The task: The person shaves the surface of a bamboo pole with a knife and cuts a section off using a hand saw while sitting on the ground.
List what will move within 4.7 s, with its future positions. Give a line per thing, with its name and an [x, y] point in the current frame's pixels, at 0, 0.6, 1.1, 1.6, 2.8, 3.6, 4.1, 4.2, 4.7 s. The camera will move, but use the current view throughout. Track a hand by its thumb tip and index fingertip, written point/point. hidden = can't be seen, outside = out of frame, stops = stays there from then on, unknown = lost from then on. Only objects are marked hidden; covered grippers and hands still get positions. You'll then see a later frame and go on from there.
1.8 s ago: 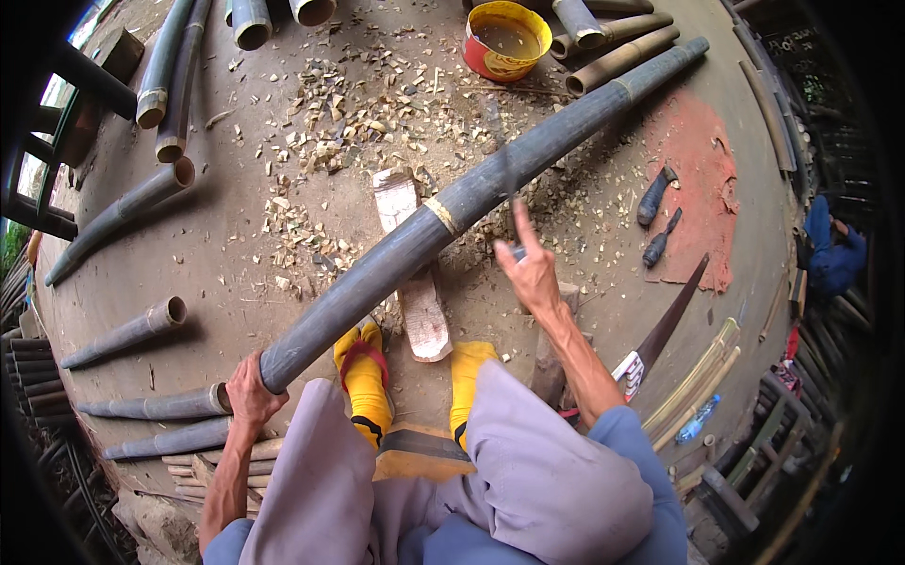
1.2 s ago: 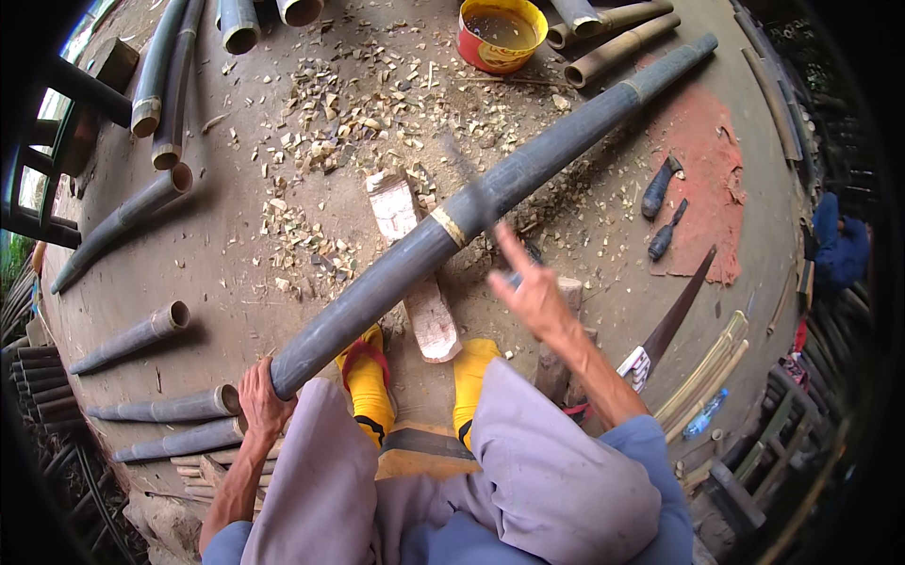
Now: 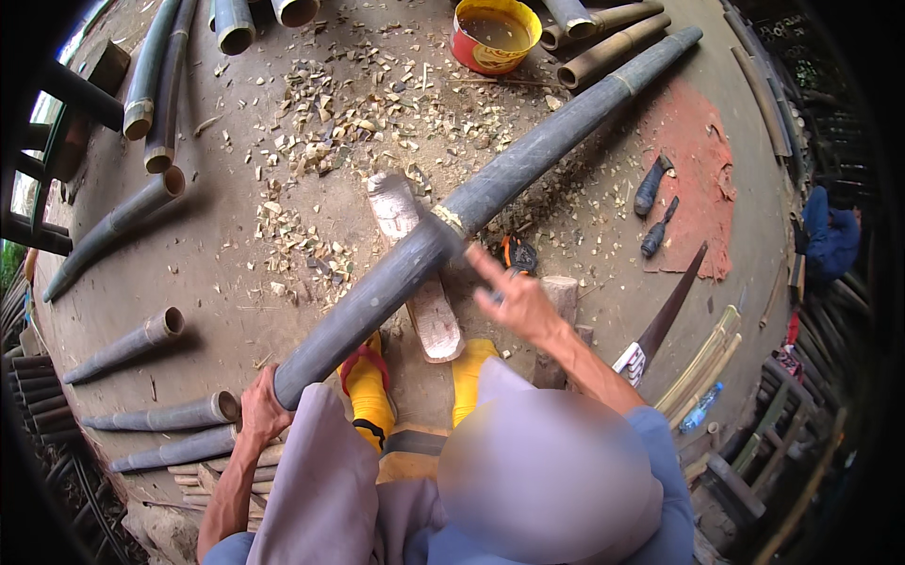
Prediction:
long dark bamboo pole: [464, 212] [468, 210] [440, 222] [441, 230] [432, 241] stops
long-bladed knife: [452, 242] [531, 180] [512, 191] [444, 238] [458, 211] [427, 246] [400, 270] [498, 172] [457, 218]
left hand: [300, 404]/[278, 367] [316, 394]/[299, 350] [253, 446]/[229, 397] [330, 369]/[308, 322] [296, 417]/[290, 374] [319, 386]/[303, 357] [312, 390]/[302, 355] [313, 383]/[297, 351] [317, 386]/[299, 362]
right hand: [481, 290]/[490, 236] [516, 257]/[537, 212] [507, 279]/[533, 223] [497, 287]/[498, 241] [489, 275]/[497, 229] [471, 288]/[473, 240] [466, 294]/[467, 245] [493, 255]/[507, 213] [483, 275]/[488, 231]

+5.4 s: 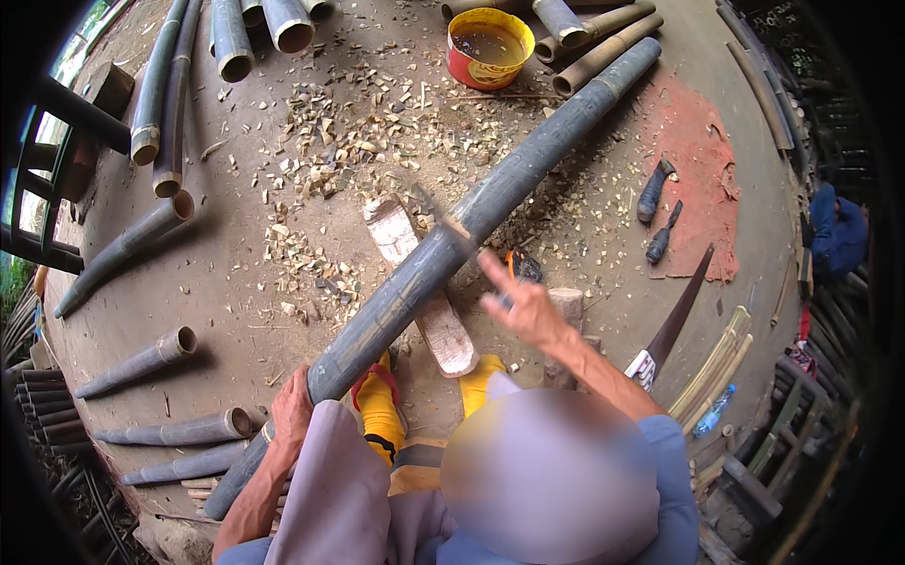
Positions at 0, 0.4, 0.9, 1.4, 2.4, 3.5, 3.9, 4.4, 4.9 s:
long dark bamboo pole: [441, 251] [443, 251] [441, 251] [443, 251] [449, 248] [450, 249] [448, 252] [454, 243] [397, 279]
long-bladed knife: [461, 242] [472, 218] [437, 261] [424, 277] [509, 200] [478, 210] [429, 269] [613, 211] [596, 243]
left hand: [326, 396]/[307, 370] [331, 407]/[317, 375] [324, 412]/[323, 377] [328, 402]/[322, 367] [324, 402]/[320, 366] [340, 394]/[327, 354] [339, 401]/[334, 357] [356, 389]/[341, 334] [291, 428]/[265, 380]
right hand: [484, 304]/[486, 259] [500, 274]/[511, 230] [495, 296]/[502, 248] [482, 305]/[485, 261] [491, 277]/[502, 231] [483, 299]/[490, 250] [489, 299]/[490, 254] [588, 261]/[616, 235] [571, 306]/[597, 277]

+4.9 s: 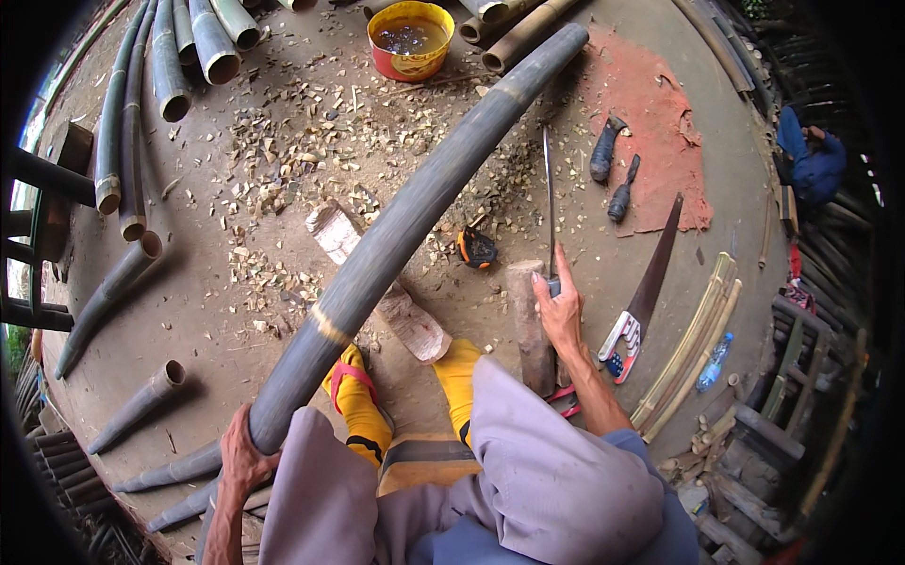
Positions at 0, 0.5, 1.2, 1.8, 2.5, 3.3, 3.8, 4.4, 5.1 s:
long-bladed knife: [550, 209] [420, 247] [411, 233] [399, 254] [495, 167] [468, 181] [425, 229] [436, 197] [414, 251]
left hand: [283, 441]/[250, 398] [290, 433]/[254, 396] [335, 373]/[313, 331] [329, 373]/[310, 329] [326, 382]/[310, 339] [323, 374]/[310, 336] [320, 369]/[303, 333] [318, 377]/[303, 340] [317, 379]/[302, 343]
right hand: [534, 277]/[558, 244] [455, 321]/[455, 270] [455, 283]/[453, 236] [460, 276]/[465, 225] [469, 247]/[482, 204] [476, 249]/[493, 208] [464, 273]/[471, 230] [457, 269]/[467, 222] [456, 289]/[464, 243]

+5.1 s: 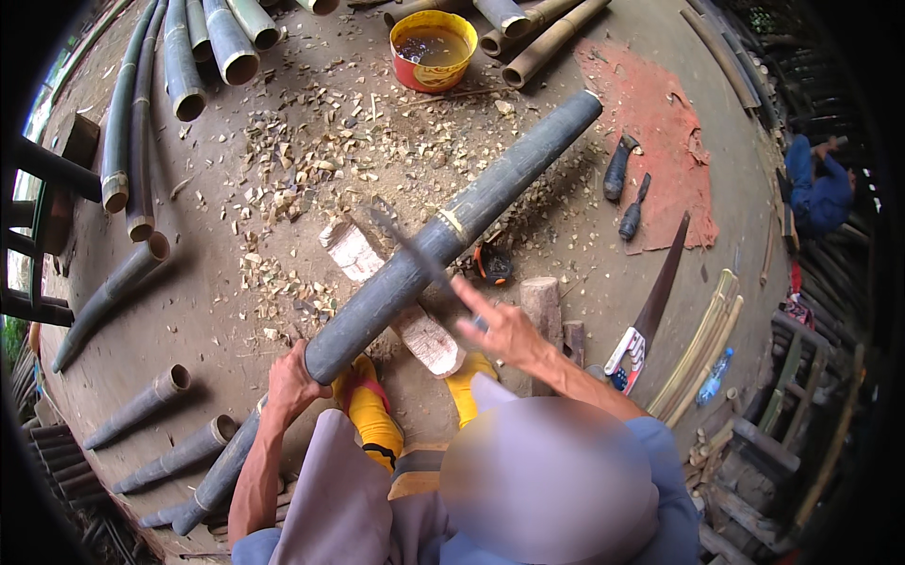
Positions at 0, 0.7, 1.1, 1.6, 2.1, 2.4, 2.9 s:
long dark bamboo pole: [382, 295] [379, 296] [380, 296] [374, 296] [379, 295] [377, 293] [394, 275]
long-bladed knife: [428, 266] [492, 201] [434, 250] [487, 195] [482, 196] [491, 189] [682, 230]
left hand: [327, 391]/[310, 354] [324, 392]/[305, 353] [320, 393]/[310, 355] [325, 388]/[304, 353] [321, 395]/[309, 356] [317, 398]/[312, 362] [307, 418]/[290, 393]
right hand: [470, 304]/[479, 259] [493, 272]/[510, 232] [473, 307]/[478, 261] [476, 277]/[494, 228] [477, 283]/[490, 236] [476, 286]/[484, 241] [633, 263]/[666, 247]

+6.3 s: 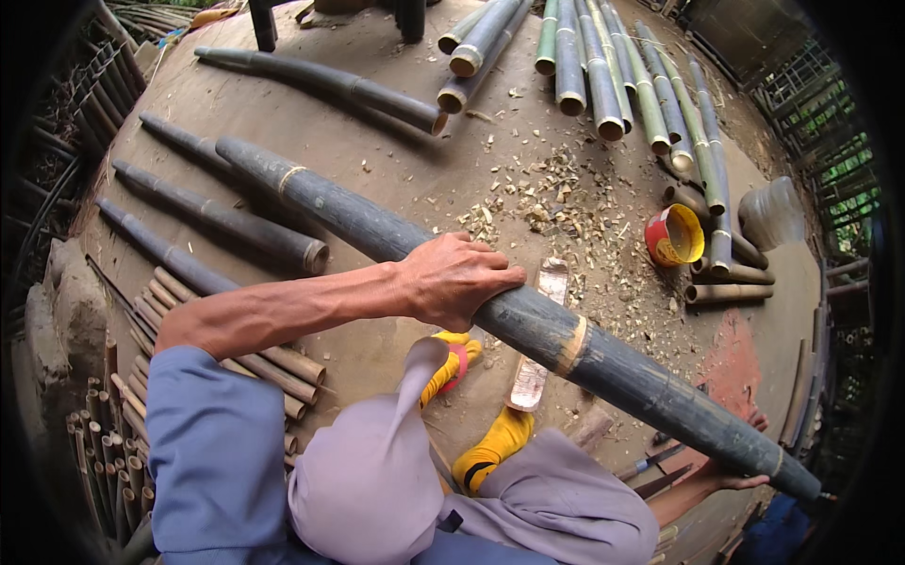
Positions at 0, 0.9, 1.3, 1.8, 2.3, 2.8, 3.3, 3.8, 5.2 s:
long dark bamboo pole: [474, 290] [437, 301] [379, 261] [357, 247] [357, 247] [357, 247] [357, 247] [357, 247] hidden
hand saw with red and white handle: [662, 482] [662, 482] [662, 482] [662, 482] [662, 482] [662, 482] [662, 482] [662, 482] [633, 496]
slender brown bamboo pole: hidden hidden hidden hidden [199, 387] [316, 297] [357, 344] [355, 276] [390, 270]
left hand: [460, 316]/[514, 280] [435, 312]/[459, 291] [373, 277]/[395, 247] [231, 339]/[207, 334] [200, 376]/[198, 383] [273, 279]/[277, 274] [265, 292]/[273, 297] [268, 213]/[267, 220] [474, 325]/[492, 300]
right hand: [771, 476]/[768, 423] [521, 396]/[547, 383] [498, 390]/[527, 371] [546, 398]/[555, 384] [548, 397]/[554, 384] [505, 313]/[509, 282] [518, 402]/[515, 370] [489, 369]/[488, 326] [557, 504]/[582, 502]

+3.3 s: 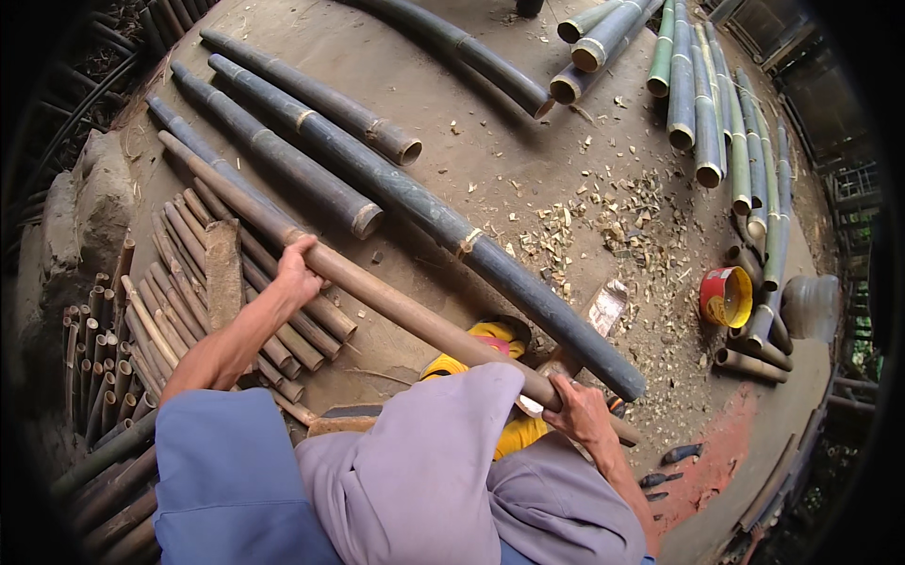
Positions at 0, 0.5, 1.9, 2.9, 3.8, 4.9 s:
long dark bamboo pole: [421, 206] [421, 206] hidden hidden [446, 239] [438, 243]
hand saw with red and white handle: [644, 521] [644, 521] [605, 528] [639, 465] [645, 415] [644, 396]
slender brown bamboo pole: [389, 304] [405, 234] [443, 238] [462, 245] [368, 216] [368, 216]
left hand: [313, 233]/[318, 238] [335, 149]/[331, 155] [523, 325]/[547, 303] [592, 385]/[612, 360] [517, 345]/[538, 338] [429, 158]/[428, 146]
right hand: [545, 414]/[552, 382] [528, 374]/[542, 333] [535, 515]/[559, 519] [547, 516]/[578, 512] [549, 466]/[576, 450] [511, 405]/[531, 385]

